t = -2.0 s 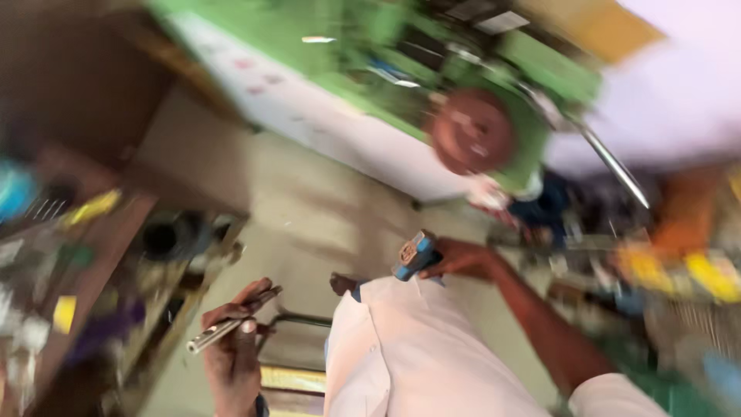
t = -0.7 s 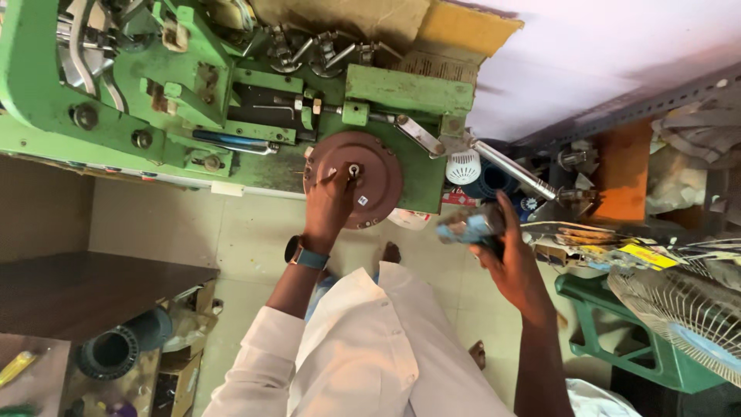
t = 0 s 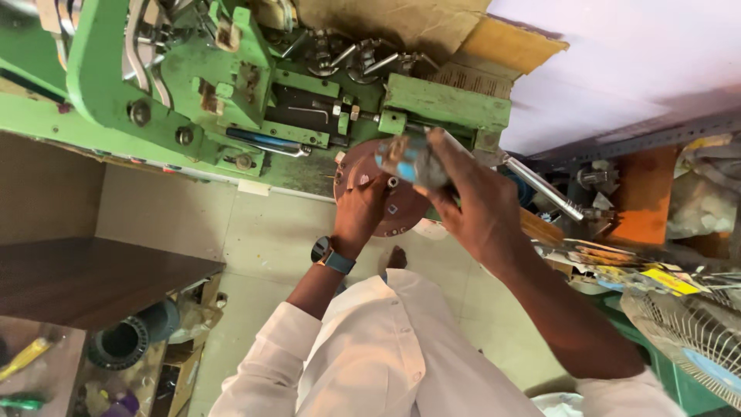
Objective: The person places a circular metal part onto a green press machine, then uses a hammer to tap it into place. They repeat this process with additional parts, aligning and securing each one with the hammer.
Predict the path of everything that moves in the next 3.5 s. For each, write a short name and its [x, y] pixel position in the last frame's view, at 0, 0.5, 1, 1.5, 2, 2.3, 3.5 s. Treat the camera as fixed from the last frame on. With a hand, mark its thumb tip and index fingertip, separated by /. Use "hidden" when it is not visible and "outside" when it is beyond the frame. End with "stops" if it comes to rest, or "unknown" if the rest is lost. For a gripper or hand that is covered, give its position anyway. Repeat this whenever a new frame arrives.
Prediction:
maroon round metal fan cover: [382, 188] [382, 188] [382, 188] [382, 188] [382, 188] [385, 190] [260, 290]
blue-headed hammer with wooden handle: [452, 185] [465, 199] [497, 242] [483, 214] [485, 218] [486, 223] [464, 237]
silver cylindrical metal punch: [391, 183] [389, 184] [377, 178] [273, 227] [339, 228] [351, 233] [234, 335]
left hand: [389, 187]/[389, 170] [389, 188]/[389, 177] [380, 189]/[373, 183] [280, 217]/[284, 217] [349, 218]/[352, 217] [360, 218]/[359, 227] [270, 333]/[268, 325]
right hand: [418, 192]/[430, 134] [413, 198]/[414, 142] [479, 229]/[505, 200] [466, 183]/[483, 171] [491, 205]/[500, 196] [472, 229]/[490, 214] [471, 211]/[476, 208]

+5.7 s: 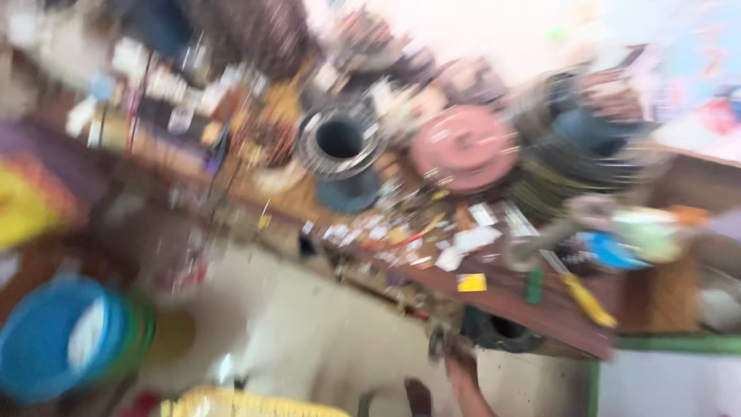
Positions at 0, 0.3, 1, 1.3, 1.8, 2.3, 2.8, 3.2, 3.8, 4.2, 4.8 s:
steel ball bearing: [438, 343] outside outside outside outside outside outside outside hidden hidden hidden
right hand: [433, 325]/[436, 322] outside outside outside outside outside outside outside unknown

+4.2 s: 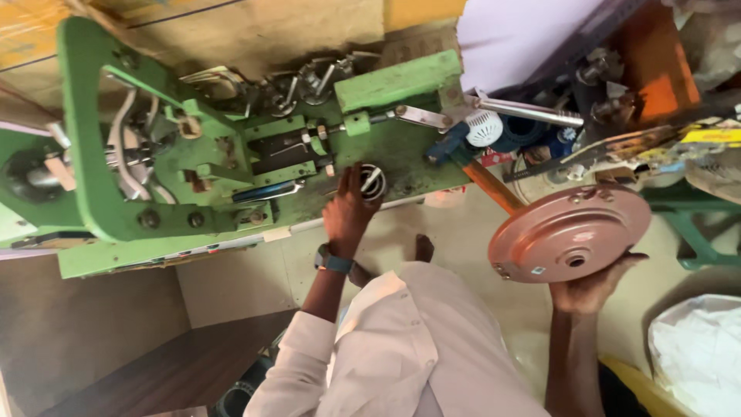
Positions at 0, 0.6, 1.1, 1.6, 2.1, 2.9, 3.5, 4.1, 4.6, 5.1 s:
maroon round metal fan cover: [568, 234] [636, 227] [615, 223] [565, 207] [378, 181] stops
silver cylindrical metal punch: [369, 181] [359, 189] [358, 192] [347, 198] [319, 204] [318, 202] [320, 196] stops
left hand: [383, 191]/[358, 157] [387, 195]/[349, 163] [389, 202]/[350, 164] [372, 203]/[342, 179] [344, 202]/[344, 196] [342, 199]/[343, 195] [341, 194]/[342, 187] [338, 188]/[339, 179] [340, 193]/[340, 184] [339, 195]/[339, 190]
right hand: [645, 258]/[614, 208] [664, 238]/[645, 222] [658, 242]/[641, 214] [616, 218]/[591, 190] [433, 145]/[417, 145] [410, 149]/[414, 143] [422, 153]/[425, 149] [424, 160]/[426, 149] [429, 165]/[428, 150] [430, 166]/[431, 156]

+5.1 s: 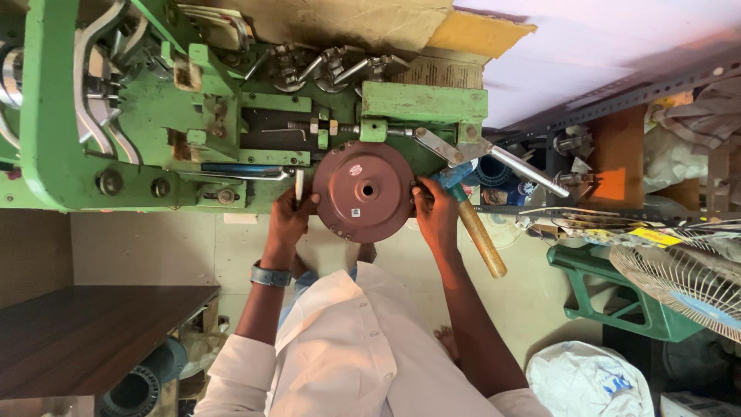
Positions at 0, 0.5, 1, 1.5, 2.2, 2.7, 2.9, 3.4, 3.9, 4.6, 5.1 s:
blue-headed hammer with wooden handle: [474, 221] [474, 221] [467, 214] [497, 288] [495, 261] [456, 220] [461, 215] [443, 213] [456, 222] [445, 211] [451, 232]
silver cylindrical metal punch: [299, 188] [276, 197] [330, 197] [373, 192] [377, 196] [389, 189] [395, 186] [388, 193] [386, 196] [375, 182] [361, 190]
left hand: [318, 194]/[318, 187] [293, 200]/[300, 195] [343, 204]/[345, 188] [369, 197]/[373, 184] [369, 203]/[373, 188] [380, 196]/[379, 186] [383, 194]/[381, 183] [379, 198]/[379, 189] [377, 202]/[377, 191] [372, 195]/[370, 184] [291, 211]/[295, 200]
right hand: [415, 190]/[418, 180] [453, 191]/[453, 185] [443, 208]/[451, 203] [487, 264]/[480, 266] [489, 252]/[477, 236] [435, 210]/[443, 181] [441, 209]/[450, 194] [435, 217]/[447, 196] [443, 223]/[455, 212] [435, 216]/[446, 193] [451, 196]/[449, 188]

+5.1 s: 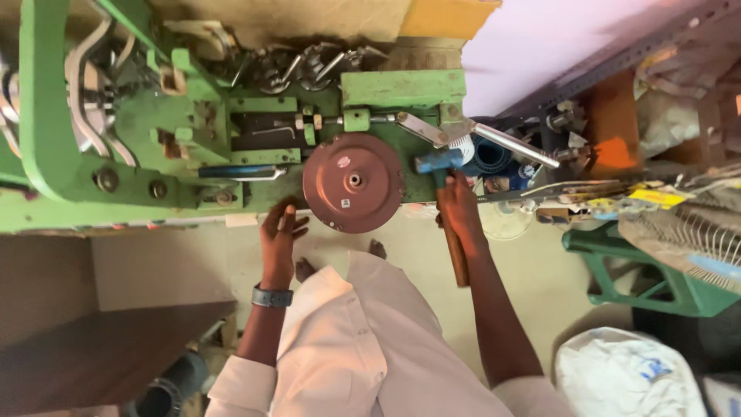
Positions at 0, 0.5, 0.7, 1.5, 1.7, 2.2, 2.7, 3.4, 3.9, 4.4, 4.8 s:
maroon round metal fan cover: [353, 183] [352, 181] [352, 183] [443, 236] [515, 279] [527, 291] [560, 335] [559, 329] [416, 223] [359, 189] [358, 186]
blue-headed hammer with wooden handle: [448, 211] [445, 189] [445, 209] stops
silver cylindrical metal punch: [354, 180] [354, 180] [353, 175] hidden hidden hidden [454, 298] [453, 299] [460, 223] [420, 189] [418, 188]
left hand: [289, 207]/[293, 197] [321, 201]/[312, 192] [322, 199]/[315, 183] [373, 267]/[373, 232] [365, 225]/[349, 165] [359, 207]/[362, 165] [352, 218]/[349, 176] [352, 222]/[343, 173] [321, 209]/[331, 195] [317, 201]/[320, 187] [317, 199]/[317, 185]
right hand: [446, 176]/[443, 170] [422, 177]/[423, 171] [356, 187]/[364, 164] [441, 213]/[431, 212] [507, 256]/[490, 239] [521, 280]/[515, 261] [511, 281]/[514, 282] [508, 278]/[508, 276] [446, 218]/[433, 218] [402, 179]/[406, 199] [397, 177]/[402, 197]

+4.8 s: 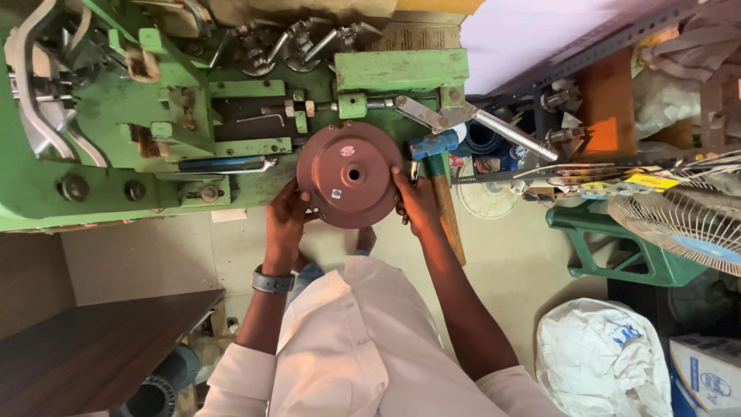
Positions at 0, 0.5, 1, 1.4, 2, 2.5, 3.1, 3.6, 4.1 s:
blue-headed hammer with wooden handle: [443, 195] [443, 195] [443, 195] [443, 195] [443, 195] [448, 182] [503, 201] [399, 220] [397, 219]
silver cylindrical metal punch: [413, 175] [413, 176] [418, 179] [425, 167] [358, 174] [358, 166] [365, 173] [372, 171] hidden
left hand: [308, 190]/[307, 173] [309, 195]/[307, 176] [308, 194]/[303, 177] [306, 196]/[307, 185] [354, 187]/[343, 145] [355, 179]/[358, 159] [359, 183]/[361, 166] [361, 186]/[367, 163] [368, 180]/[365, 163]
right hand: [391, 164]/[397, 185] [395, 168]/[398, 188] [406, 175]/[409, 188] [425, 167]/[426, 151] [385, 172]/[398, 139] [431, 187]/[467, 139] [477, 211]/[548, 149] [420, 196]/[431, 170] [426, 194]/[431, 149]

